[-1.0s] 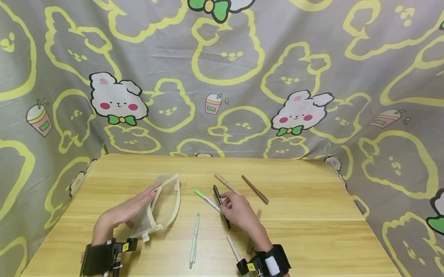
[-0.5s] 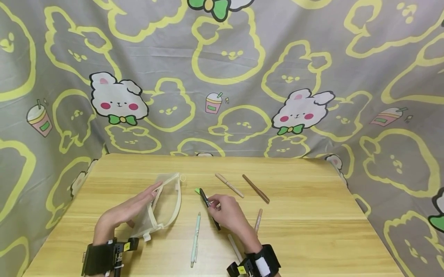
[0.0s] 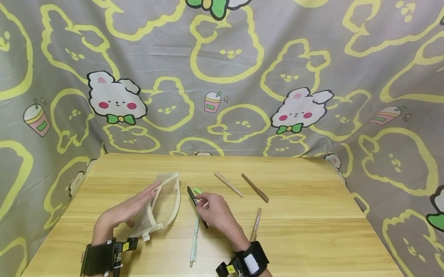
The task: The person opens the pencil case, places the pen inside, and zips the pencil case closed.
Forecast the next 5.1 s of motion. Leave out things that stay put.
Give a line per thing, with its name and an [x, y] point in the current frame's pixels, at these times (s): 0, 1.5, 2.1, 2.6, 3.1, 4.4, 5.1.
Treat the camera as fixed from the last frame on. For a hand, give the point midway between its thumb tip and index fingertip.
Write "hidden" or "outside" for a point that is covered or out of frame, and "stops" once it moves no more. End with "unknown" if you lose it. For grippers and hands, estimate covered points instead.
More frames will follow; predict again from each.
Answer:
black pen: [197, 206] [158, 203] stops
right hand: [201, 204] [166, 197] [179, 194] [213, 183] [236, 179] [259, 188] [260, 187]

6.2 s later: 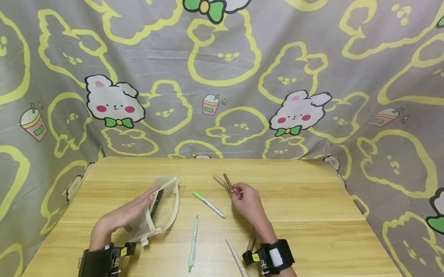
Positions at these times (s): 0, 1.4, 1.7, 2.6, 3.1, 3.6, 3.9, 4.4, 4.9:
dark brown pen: [232, 189] [201, 205] [196, 208] [172, 205] [159, 207] hidden hidden hidden hidden
right hand: [237, 192] [206, 208] [202, 211] [174, 202] [162, 204] [157, 205] [166, 205] [188, 201] [218, 181]

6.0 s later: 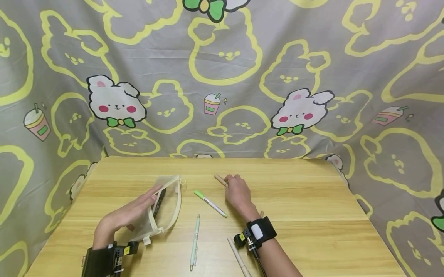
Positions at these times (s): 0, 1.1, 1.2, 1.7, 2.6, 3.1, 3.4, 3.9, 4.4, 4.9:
beige pen: [224, 183] [226, 186] [227, 186] [223, 190] [208, 198] [195, 201] [190, 201] [179, 203] [171, 207] [163, 207]
right hand: [230, 185] [230, 186] [230, 187] [225, 191] [212, 199] [201, 202] [195, 203] [182, 203] [174, 201] [169, 205]

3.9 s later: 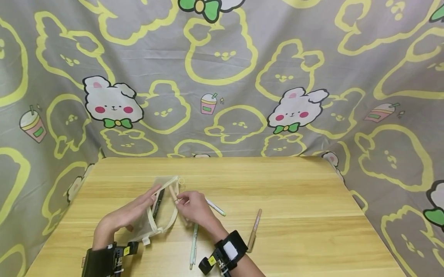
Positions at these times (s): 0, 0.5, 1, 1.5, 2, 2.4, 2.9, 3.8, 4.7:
beige pen: [178, 202] [169, 206] [162, 207] stops
white highlighter with green cap: [215, 207] [215, 207] [215, 207] [215, 207] [215, 207] [200, 200] [201, 200] [205, 199] [193, 199]
right hand: [180, 202] [173, 200] [167, 204] [175, 204] [201, 197] [208, 200] [210, 202] [210, 201] [199, 202]

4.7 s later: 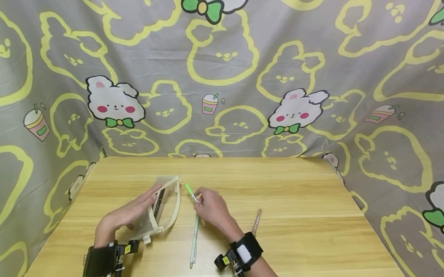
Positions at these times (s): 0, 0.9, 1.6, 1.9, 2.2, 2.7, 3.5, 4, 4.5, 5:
white highlighter with green cap: [195, 198] [184, 201] [174, 203] [167, 204] [160, 209] [159, 195] stops
light brown pen: [257, 222] [257, 222] [257, 222] [257, 222] [257, 222] [257, 222] [257, 222] [257, 222] [256, 234] [252, 235]
right hand: [200, 201] [189, 203] [177, 201] [170, 201] [165, 202] [167, 204] [224, 206] [245, 213] [260, 230] [262, 232]

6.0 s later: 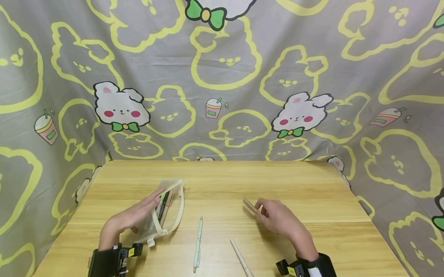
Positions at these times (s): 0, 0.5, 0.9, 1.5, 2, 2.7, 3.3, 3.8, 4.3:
light brown pen: [256, 210] [253, 208] [249, 205] [223, 202] [205, 206] [177, 210] [164, 212] [167, 208] [167, 208]
right hand: [260, 215] [257, 209] [252, 206] [225, 203] [207, 205] [178, 206] [165, 206] [186, 205] [232, 207]

